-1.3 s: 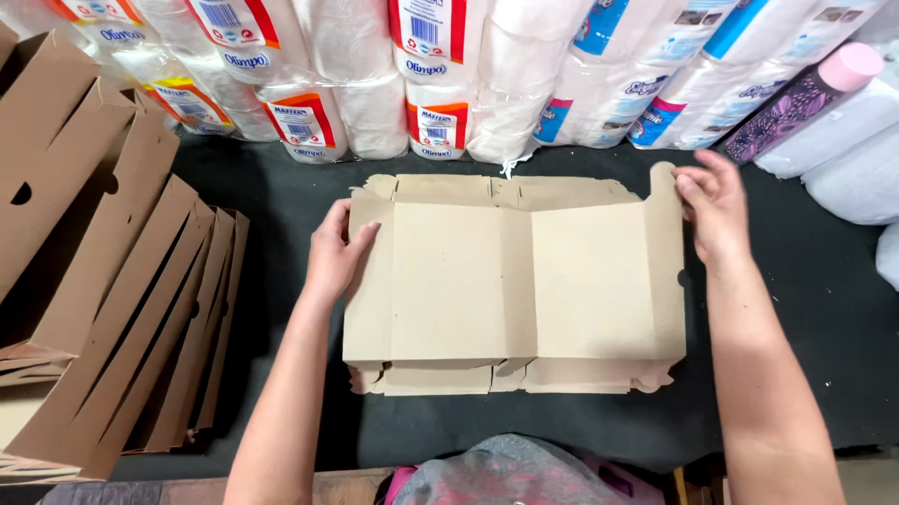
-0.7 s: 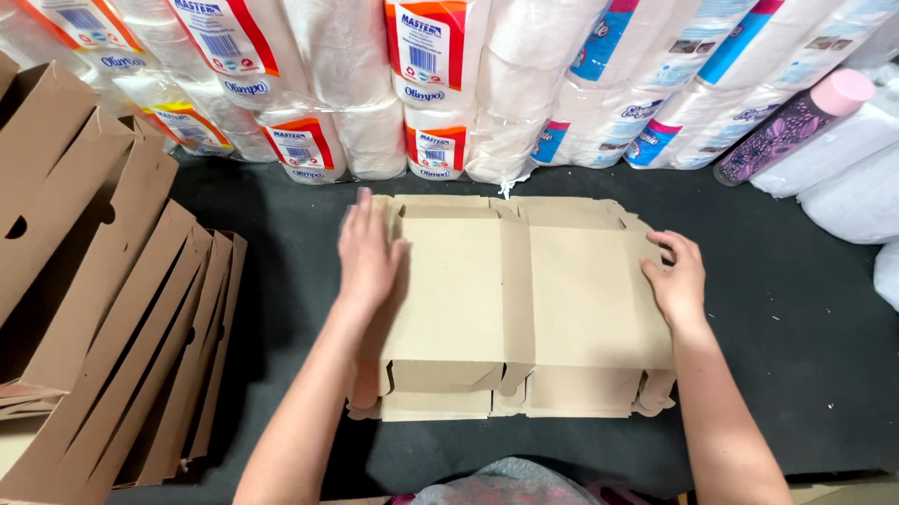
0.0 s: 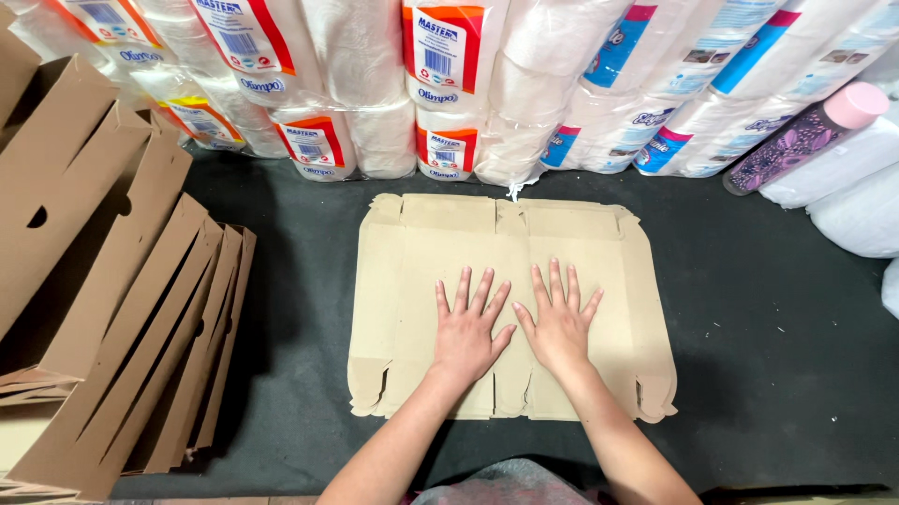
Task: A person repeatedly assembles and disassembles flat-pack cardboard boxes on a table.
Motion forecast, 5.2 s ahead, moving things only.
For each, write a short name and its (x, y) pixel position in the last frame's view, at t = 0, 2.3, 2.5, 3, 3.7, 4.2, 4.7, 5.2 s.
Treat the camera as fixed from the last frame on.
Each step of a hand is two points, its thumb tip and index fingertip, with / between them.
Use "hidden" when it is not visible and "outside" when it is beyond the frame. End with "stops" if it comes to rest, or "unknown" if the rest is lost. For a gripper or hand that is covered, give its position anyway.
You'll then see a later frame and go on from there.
brown cardboard clamshell box: (511, 302) (616, 327) stops
brown cardboard clamshell box: hidden hidden (622, 267) (549, 290) (503, 285) (492, 276) (467, 283) (474, 271)
left hand: (513, 324)/(508, 284) (420, 378)/(388, 329) (489, 349)/(470, 288) (536, 383)/(546, 344) (507, 373)/(475, 335) (464, 365)/(395, 317) (374, 350)/(368, 338) (518, 398)/(532, 357)

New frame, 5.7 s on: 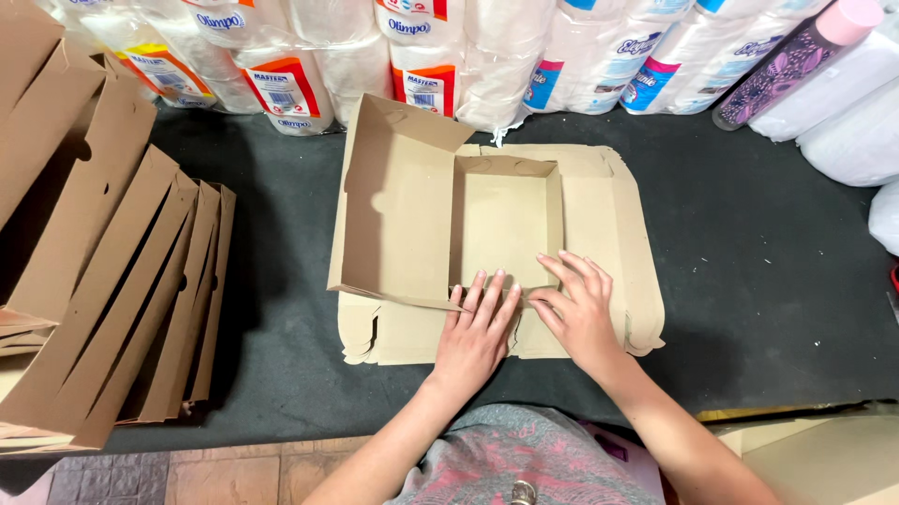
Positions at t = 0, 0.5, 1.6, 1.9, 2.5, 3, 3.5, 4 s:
brown cardboard clamshell box: (452, 217) (450, 224) (445, 211) (444, 214) (511, 229) (516, 227) (528, 220) (503, 278)
left hand: (503, 328)/(519, 286) (501, 326)/(514, 284) (460, 299)/(470, 292) (450, 305)/(459, 302) (433, 320)/(431, 321) (437, 318)/(435, 315) (416, 343)/(426, 327) (361, 202)/(399, 180)
right hand: (530, 299)/(532, 298) (554, 310)/(555, 321) (510, 294)/(517, 305) (528, 291)/(541, 301) (530, 323)/(528, 312) (476, 313)/(482, 308) (512, 309)/(510, 301) (610, 340)/(604, 342)

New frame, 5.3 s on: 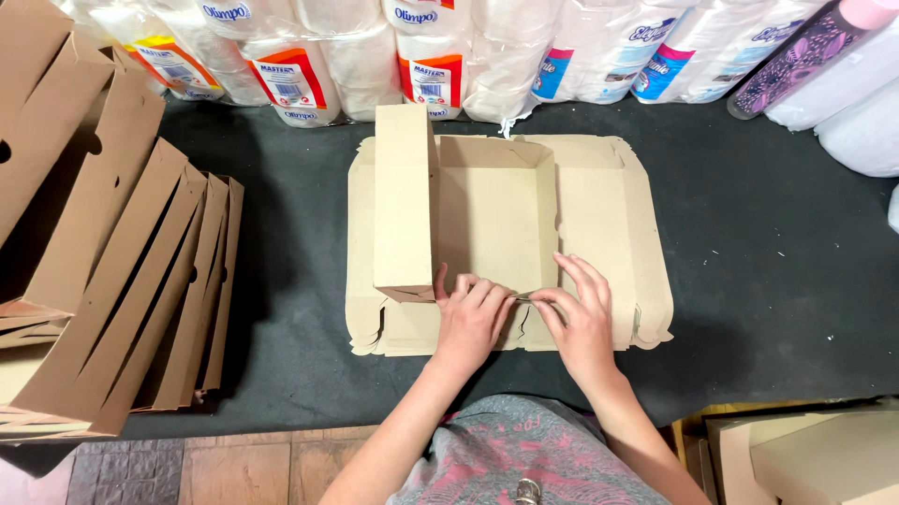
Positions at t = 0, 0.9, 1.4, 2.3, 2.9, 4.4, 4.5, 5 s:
brown cardboard clamshell box: (464, 217) (472, 221) (496, 228) (520, 226) (530, 230) (540, 236) stops
left hand: (515, 296)/(508, 297) (485, 304)/(490, 269) (435, 314)/(448, 311) (474, 310)/(469, 319) (426, 317)/(416, 313) (401, 329)/(411, 320) (390, 326)/(408, 310) (385, 246)/(399, 235)
right hand: (533, 303)/(533, 297) (622, 306)/(623, 282) (683, 307)/(689, 285) (511, 316)/(503, 314) (531, 332)/(521, 321) (509, 326)/(497, 314) (548, 331)/(531, 307) (700, 286)/(690, 254)

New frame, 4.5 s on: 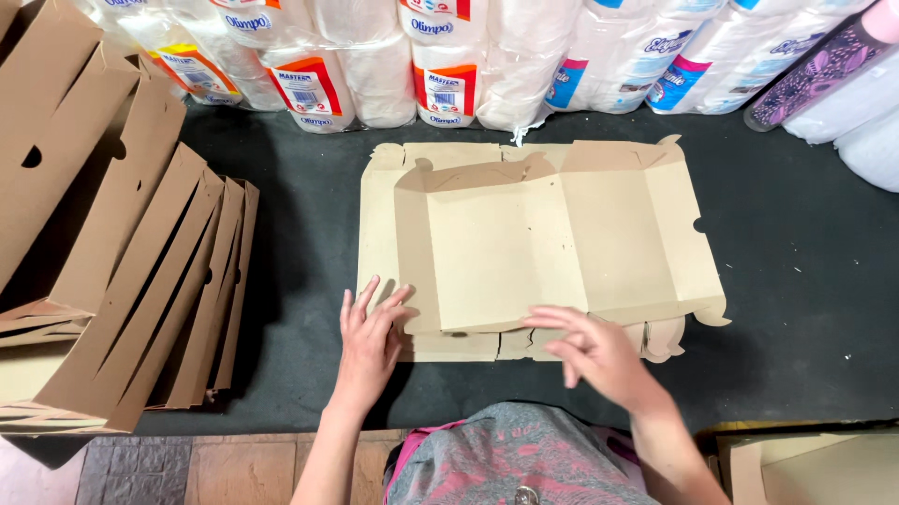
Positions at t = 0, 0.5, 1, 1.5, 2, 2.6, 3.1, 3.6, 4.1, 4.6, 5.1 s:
brown cardboard clamshell box: (551, 245) (555, 243) (572, 257) (516, 239) (512, 246) stops
left hand: (398, 330)/(416, 315) (395, 250)/(410, 240) (332, 260)/(321, 258) (351, 262)/(354, 239) (420, 287)/(383, 239) (531, 314)/(522, 260) stops
right hand: (556, 340)/(539, 315) (713, 298)/(703, 266) (817, 230)/(852, 212) (685, 242)/(686, 227) (647, 295)/(663, 266) (590, 252)/(611, 220) (522, 142)/(533, 149) (498, 170)/(500, 158) (486, 167)/(501, 159) (487, 159)/(508, 160) (516, 154)/(494, 165)

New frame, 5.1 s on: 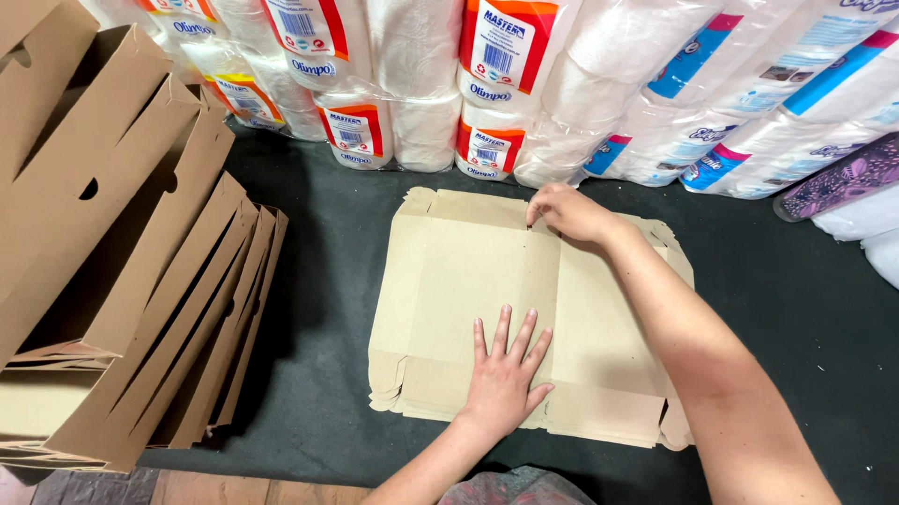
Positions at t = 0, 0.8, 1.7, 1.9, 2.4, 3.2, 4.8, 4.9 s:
brown cardboard clamshell box: (537, 309) (538, 313) (551, 318) (554, 322) (570, 331) (574, 332) (546, 421) (546, 421)
left hand: (555, 387)/(551, 329) (557, 385)/(552, 329) (560, 384)/(555, 330) (562, 386)/(556, 332) (562, 386)/(556, 331) (564, 387)/(547, 330) (402, 409)/(358, 373) (408, 412)/(358, 378)
right hand: (553, 217)/(529, 224) (540, 215)/(528, 202) (655, 251)/(671, 241) (653, 247)/(672, 241) (673, 237)/(714, 194) (572, 333)/(586, 297) (834, 350)/(889, 335) (814, 356)/(866, 343)

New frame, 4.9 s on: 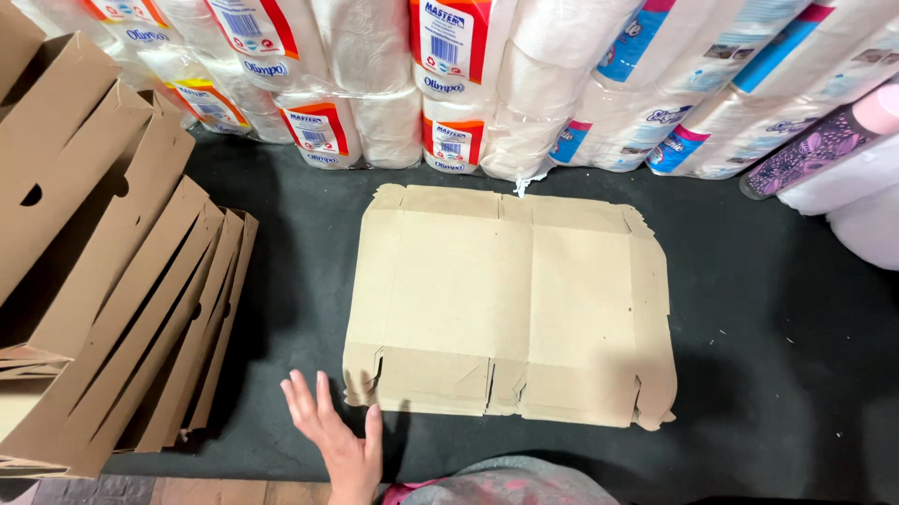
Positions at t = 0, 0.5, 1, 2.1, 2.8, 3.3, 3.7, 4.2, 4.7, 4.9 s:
brown cardboard clamshell box: hidden (540, 297) (507, 284) (505, 301) (481, 304) (464, 295) stops
left hand: (375, 404)/(322, 372) (494, 406)/(472, 360) (516, 366)/(519, 336) (520, 400)/(504, 356) (353, 349)/(345, 324) (335, 375)/(316, 349) (514, 414)/(532, 379) (517, 414)/(531, 376) (514, 412)/(527, 373) (513, 418)/(528, 383)
right hand: (759, 326)/(804, 310) (520, 401)/(535, 363) (557, 398)/(553, 351) (501, 390)/(516, 315) (580, 372)/(610, 314) (574, 350)/(573, 315) (572, 358)/(568, 336) (547, 382)/(545, 383) (570, 399)/(567, 396) (533, 399)/(533, 390)

